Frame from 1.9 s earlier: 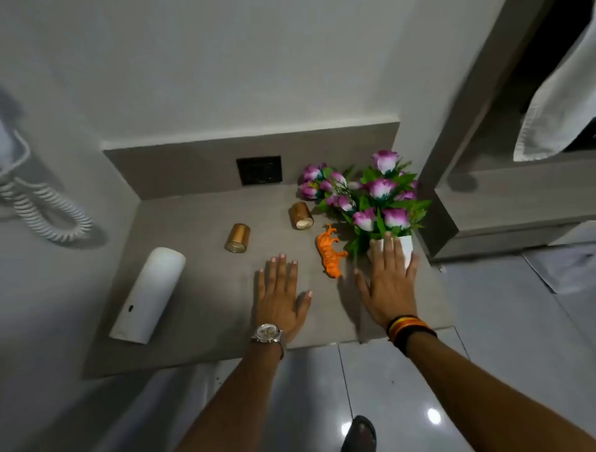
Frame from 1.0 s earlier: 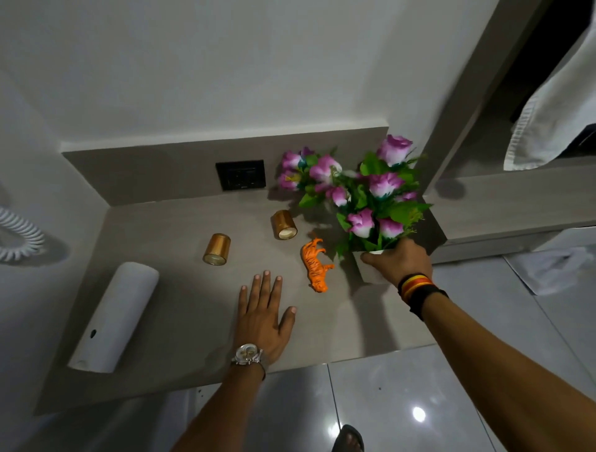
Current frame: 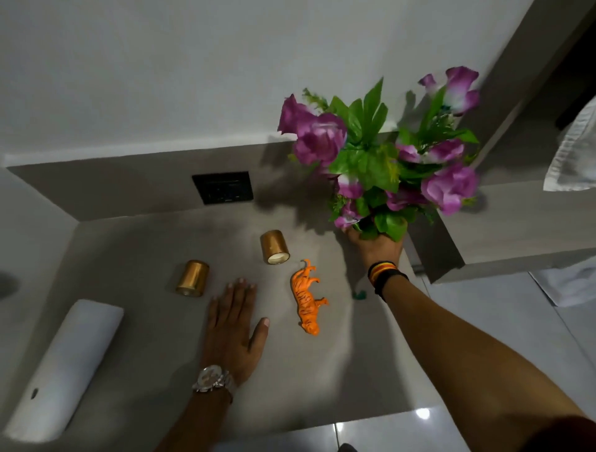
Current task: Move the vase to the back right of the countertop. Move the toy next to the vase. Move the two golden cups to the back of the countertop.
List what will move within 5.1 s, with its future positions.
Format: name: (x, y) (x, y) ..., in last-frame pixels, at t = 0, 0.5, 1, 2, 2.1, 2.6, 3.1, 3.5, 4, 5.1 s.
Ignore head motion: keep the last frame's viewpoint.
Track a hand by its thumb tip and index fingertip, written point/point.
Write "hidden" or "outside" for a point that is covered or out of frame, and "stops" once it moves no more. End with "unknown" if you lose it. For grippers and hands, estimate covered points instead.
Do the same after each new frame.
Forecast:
orange toy tiger: (305, 299) (305, 299) (304, 292) (323, 236) stops
golden candle cup: (275, 247) (275, 247) (275, 247) (275, 247) (275, 247) (275, 247) (271, 242) (262, 219) stops
golden candle cup: (193, 278) (193, 278) (193, 278) (193, 278) (193, 278) (193, 278) (193, 278) (193, 278) (193, 278) (199, 228)
left hand: (263, 320)/(250, 287) (263, 320)/(252, 287) (242, 334)/(238, 301) (236, 332)/(234, 299) (237, 332)/(234, 299) (224, 341)/(221, 308) (207, 343)/(200, 309) (208, 343)/(200, 308) (206, 343)/(199, 308) (174, 342)/(166, 311)
right hand: (345, 224)/(373, 214) (348, 266)/(367, 252) (303, 321)/(314, 298) (316, 237)/(323, 254) (318, 243)/(324, 255) (273, 274)/(293, 259) (257, 253)/(280, 242) (246, 224)/(267, 209) (233, 253)/(255, 239) (183, 242)/(206, 224)

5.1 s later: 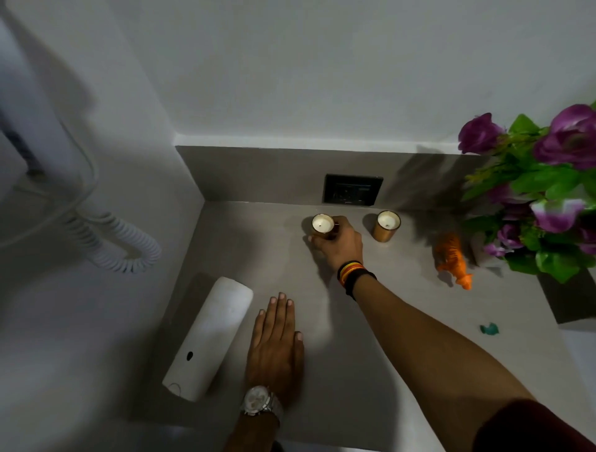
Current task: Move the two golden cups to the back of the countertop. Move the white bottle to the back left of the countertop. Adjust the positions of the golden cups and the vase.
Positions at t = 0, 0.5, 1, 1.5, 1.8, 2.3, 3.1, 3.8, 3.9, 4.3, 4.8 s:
white bottle: (209, 337) (209, 337) (210, 339) (221, 289) (238, 247) (232, 243) (205, 191) (203, 186) stops
left hand: (296, 335)/(289, 303) (297, 335)/(288, 301) (230, 386)/(174, 351) (248, 305)/(196, 281) (263, 246)/(212, 226) (271, 261)/(231, 261) (240, 211)/(204, 208) (246, 219)/(209, 221) (261, 245)/(234, 237) (305, 307)/(290, 280) (305, 306)/(299, 277)
right hand: (309, 239)/(328, 224) (318, 322)/(335, 287) (324, 339)/(341, 303) (325, 336)/(341, 303) (325, 334)/(340, 302) (325, 335)/(340, 302) (309, 297)/(326, 269) (309, 296)/(327, 268) (310, 296)/(327, 269) (374, 257)/(398, 244) (372, 224)/(390, 215)

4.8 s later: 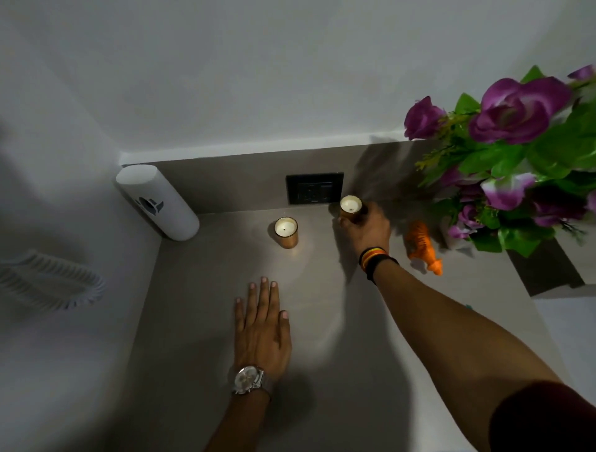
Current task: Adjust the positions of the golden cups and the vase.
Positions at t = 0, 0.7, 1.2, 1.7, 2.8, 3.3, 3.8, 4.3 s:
golden candle cup: (286, 232) (286, 232) (281, 225) (283, 214) stops
left hand: (280, 313)/(271, 284) (282, 299)/(265, 275) (297, 231)/(274, 223) (297, 228)/(273, 217) (320, 332)/(309, 303) stops
right hand: (340, 220)/(357, 209) (310, 307)/(326, 278) (309, 307)/(326, 277) (308, 307)/(325, 277) (452, 242)/(472, 236) (459, 242)/(473, 241) (420, 259)/(432, 256) (434, 300)/(454, 283)

